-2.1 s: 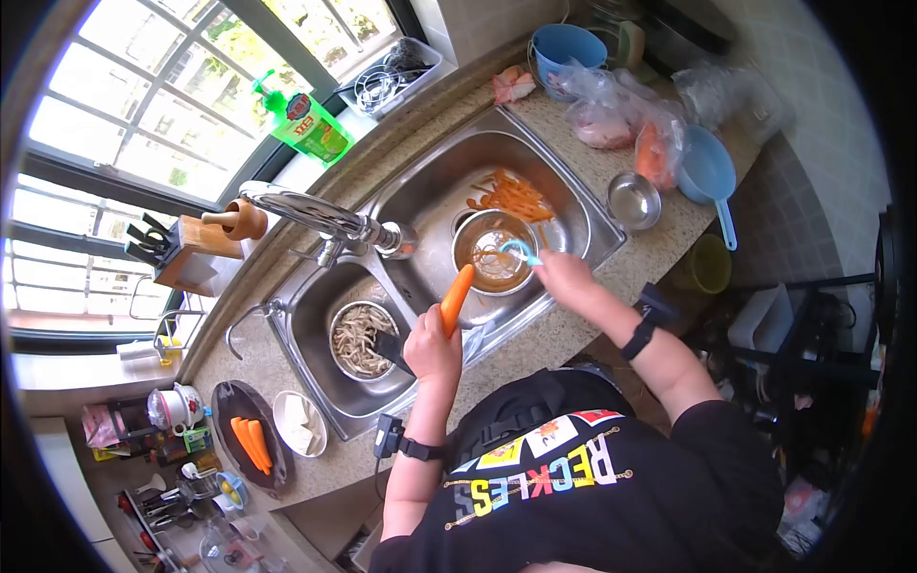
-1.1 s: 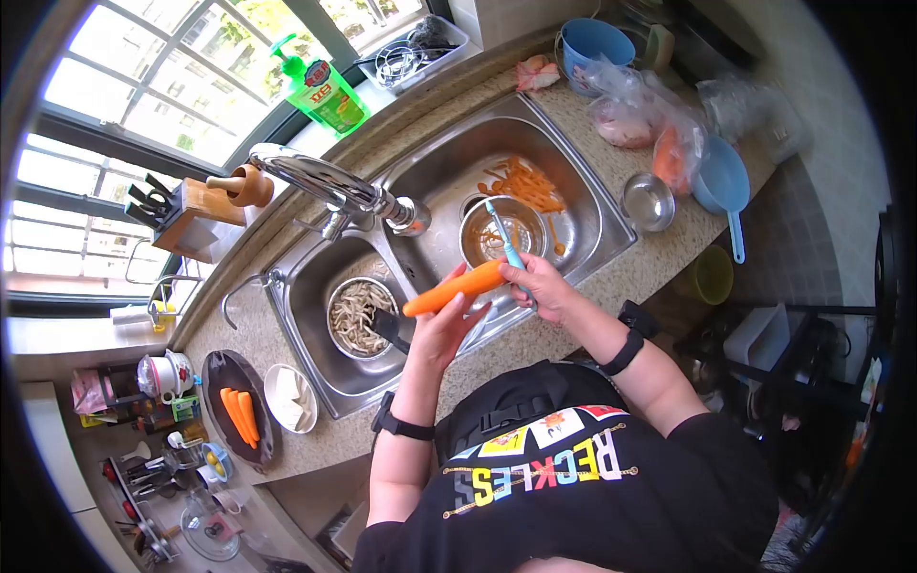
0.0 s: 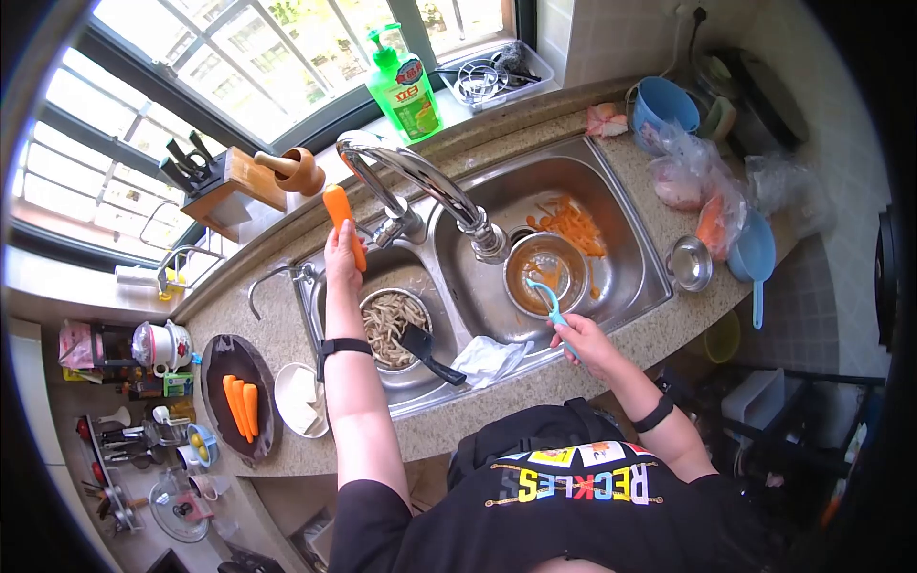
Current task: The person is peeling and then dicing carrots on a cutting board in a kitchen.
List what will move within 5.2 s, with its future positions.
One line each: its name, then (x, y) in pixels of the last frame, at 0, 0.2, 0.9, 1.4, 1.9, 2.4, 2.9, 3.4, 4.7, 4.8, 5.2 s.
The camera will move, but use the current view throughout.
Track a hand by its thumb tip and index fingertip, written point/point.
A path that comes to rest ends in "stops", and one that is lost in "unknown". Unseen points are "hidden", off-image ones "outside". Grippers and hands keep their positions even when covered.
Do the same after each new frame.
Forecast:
peeled carrot: (344, 226) (343, 223) (349, 278) (503, 252) (503, 260) (502, 296) (502, 258) (357, 246) (386, 397) (386, 393) (455, 371)
light blue peeler: (552, 307) (547, 312) (529, 287) (549, 233) (548, 133) (493, 76) (499, 94) (508, 88) stops
black cleaver: (424, 351) (424, 351) (424, 351) (424, 351) (424, 351) (424, 351) (424, 351) (424, 351) (424, 358) (443, 360) (541, 320)
left hand: (345, 217)/(351, 217) (341, 214)/(350, 213) (349, 272)/(357, 270) (506, 243)/(510, 250) (506, 248)/(512, 256) (505, 286)/(510, 286) (507, 249)/(508, 253) (359, 233)/(357, 232) (395, 394)/(392, 386) (395, 390)/(394, 386) (471, 368)/(466, 365)
right hand: (557, 322)/(548, 323) (548, 321)/(541, 323) (526, 284)/(522, 295) (560, 248)/(567, 244) (570, 144)/(567, 132) (509, 66)/(501, 68) (512, 93)/(514, 84) (592, 281)/(591, 249) (430, 375)/(438, 362) (446, 383)/(457, 368) (576, 379)/(579, 354)

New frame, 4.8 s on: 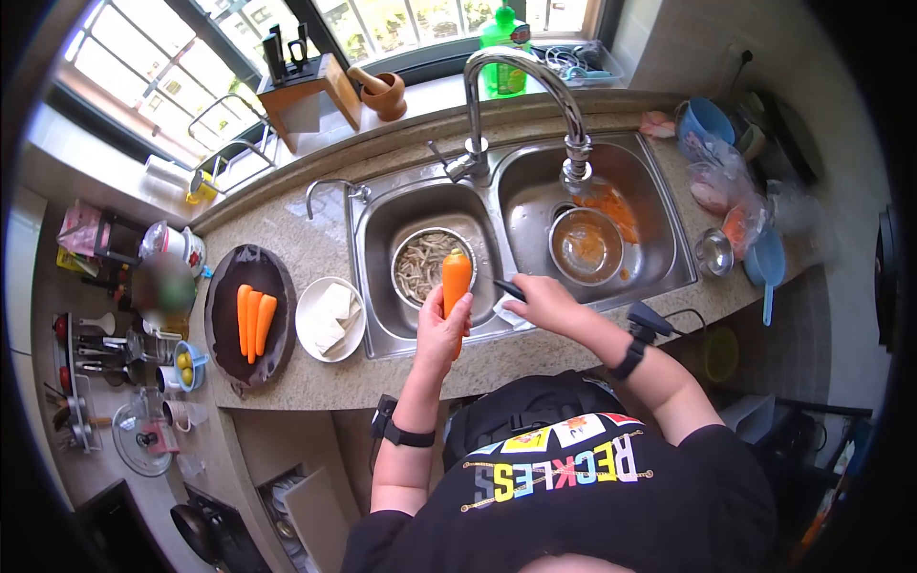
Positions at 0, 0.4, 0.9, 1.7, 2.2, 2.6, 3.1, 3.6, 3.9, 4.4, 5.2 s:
peeled carrot: (456, 294) (525, 286) (597, 279) (628, 291) (626, 287) (626, 272) (623, 262) (594, 261) (549, 242) (427, 157) (414, 163)
black cleaver: (502, 285) (604, 258) (661, 240) (635, 294) (632, 269) (628, 251) (650, 227) (654, 253) (647, 259) (637, 268) (618, 262)
left hand: (468, 290)/(464, 289) (541, 283)/(534, 283) (613, 278)/(603, 272) (640, 294)/(631, 306) (641, 273)/(630, 295) (638, 277)/(624, 266) (636, 268)/(618, 262) (593, 235)/(603, 245) (538, 214)/(552, 220) (410, 130)/(422, 133) (387, 147)/(409, 145)
right hand: (508, 302)/(519, 290) (629, 313)/(633, 290) (662, 281)/(664, 271) (661, 297)/(665, 282) (657, 287)/(663, 280) (656, 280)/(660, 274) (655, 258)/(653, 258) (657, 286)/(656, 281) (650, 295)/(648, 294) (639, 304)/(638, 306) (627, 299)/(625, 293)

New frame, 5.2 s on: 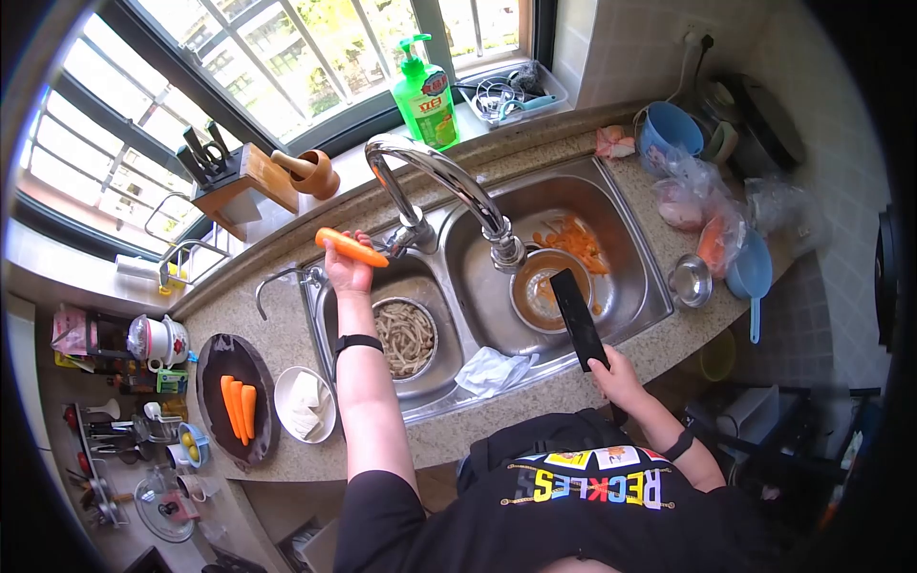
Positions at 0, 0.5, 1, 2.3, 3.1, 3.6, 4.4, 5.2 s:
peeled carrot: (351, 248) (500, 298) (510, 308) (383, 236) (483, 350) (406, 446) (261, 509) (215, 420)
black cleaver: (577, 319) (588, 317) (594, 320) (538, 301) (565, 305) (526, 335) (288, 490) (225, 420)
left hand: (321, 236)/(343, 229) (510, 264)/(507, 259) (497, 265)/(514, 269) (352, 217)/(357, 212) (477, 344)/(466, 333) (393, 461)/(387, 453) (259, 523)/(259, 519) (218, 428)/(210, 426)
right hand: (590, 357)/(588, 350) (595, 354)/(595, 353) (597, 356)/(597, 355) (560, 328)/(555, 308) (592, 327)/(585, 319) (561, 360)/(555, 347) (323, 510)/(316, 499) (246, 447)/(244, 436)

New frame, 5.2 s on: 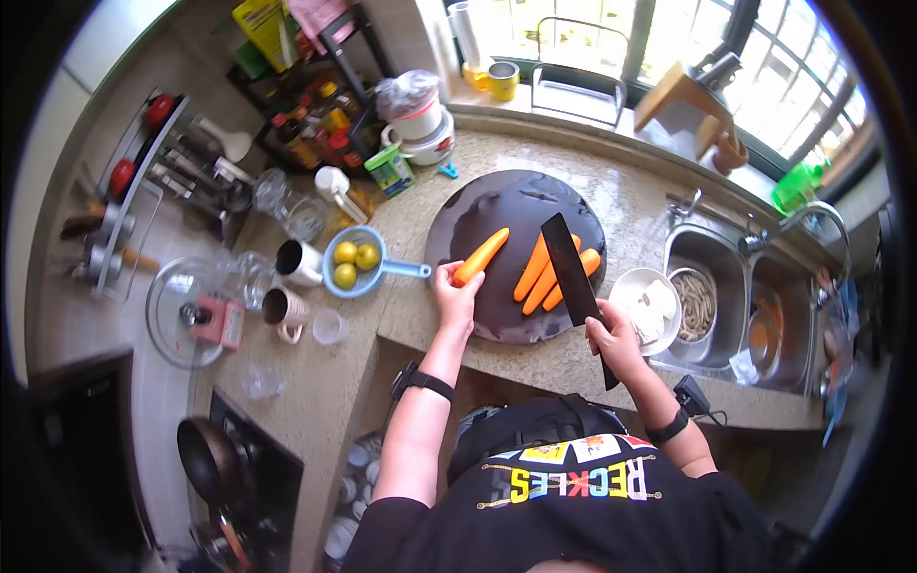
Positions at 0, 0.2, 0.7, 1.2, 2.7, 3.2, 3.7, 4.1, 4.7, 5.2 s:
peeled carrot: (480, 258) (493, 252) (494, 251) (489, 248) (482, 217) stops
black cleaver: (570, 271) (568, 266) (590, 258) (590, 255) (607, 269) (549, 288) (543, 291) (515, 272) (538, 283) (521, 277)
peeled carrot: (533, 265) (533, 265) (533, 265) (525, 228) (516, 215) stops
peeled carrot: (546, 279) (546, 279) (546, 279) (543, 245) (525, 230) stops
peeled carrot: (580, 271) (580, 271) (580, 271) (556, 257) (539, 264) (503, 288) stops
left hand: (480, 270)/(461, 260) (490, 271)/(480, 249) (553, 288)/(529, 238) (546, 266)/(544, 215) (538, 270)/(551, 249) (510, 296)/(509, 273) (507, 299)/(508, 281) stops
right hand: (587, 320)/(584, 305) (576, 315)/(575, 301) (584, 307)/(588, 294) (591, 303)/(592, 289) (607, 318)/(616, 304) (577, 327)/(580, 317) (590, 330)/(589, 321) (553, 308)/(554, 299) (569, 321)/(579, 316) (562, 311)/(564, 304)

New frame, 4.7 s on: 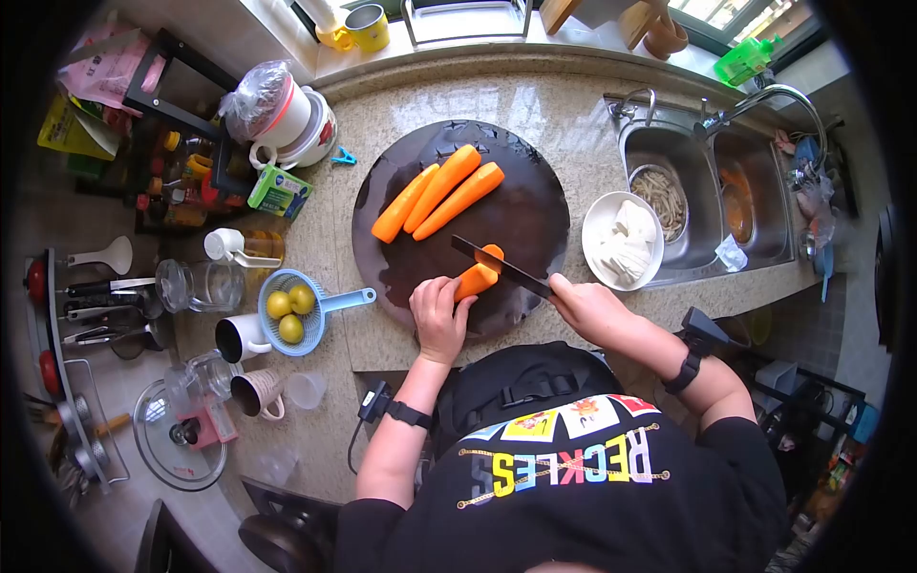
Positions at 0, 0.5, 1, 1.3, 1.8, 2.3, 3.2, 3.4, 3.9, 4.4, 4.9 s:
black cleaver: (502, 266) (478, 265) (484, 256) (493, 273) (486, 279) (471, 254) (454, 263) (438, 263) (479, 273) (467, 277) (469, 252)
right hand: (552, 299)/(561, 289) (539, 288)/(540, 280) (534, 286)/(542, 276) (550, 301)/(557, 291) (550, 311)/(550, 298) (522, 283)/(531, 274) (508, 294)/(509, 281) (498, 293)/(495, 277) (530, 303)/(540, 295) (521, 305)/(526, 294) (517, 285)/(525, 274)

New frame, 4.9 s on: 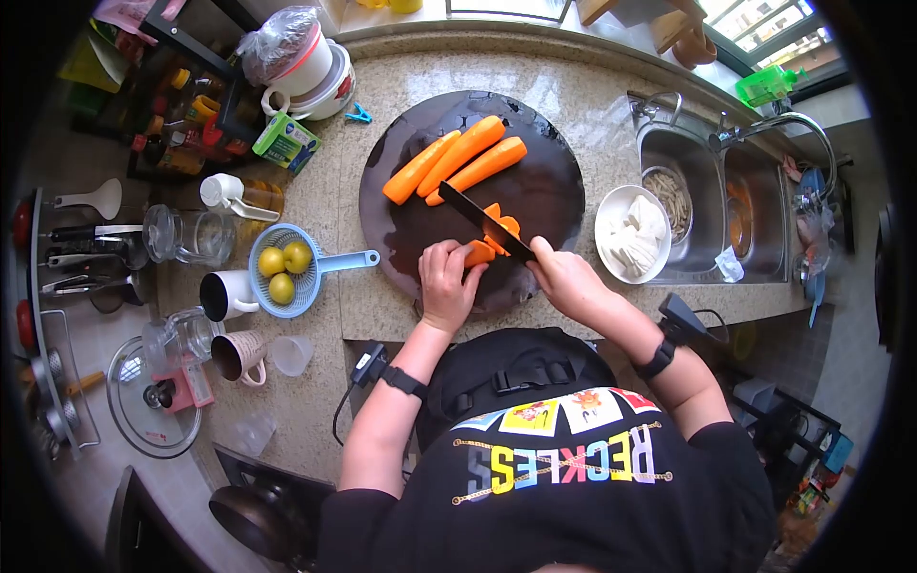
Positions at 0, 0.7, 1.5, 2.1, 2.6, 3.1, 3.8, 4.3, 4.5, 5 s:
black cleaver: (486, 222) (476, 255) (447, 237) (495, 241) (476, 242) (473, 226) (493, 261) (450, 235) (468, 218) (493, 257)
left hand: (482, 263)/(471, 243) (473, 278)/(460, 268) (473, 278)/(464, 270) (481, 279)/(474, 261) (471, 268)/(466, 261) (473, 256)/(468, 237) (458, 272)/(457, 264) (459, 267)/(459, 260) (468, 254)/(466, 247) (461, 267)/(460, 258)
right hand: (531, 263)/(541, 252) (542, 296)/(538, 281) (510, 282)/(509, 266) (539, 281)/(550, 270) (532, 288)/(532, 276) (517, 263)/(527, 252) (541, 297)/(550, 286) (509, 268)/(512, 257) (514, 255)/(523, 243) (548, 292)/(553, 281)

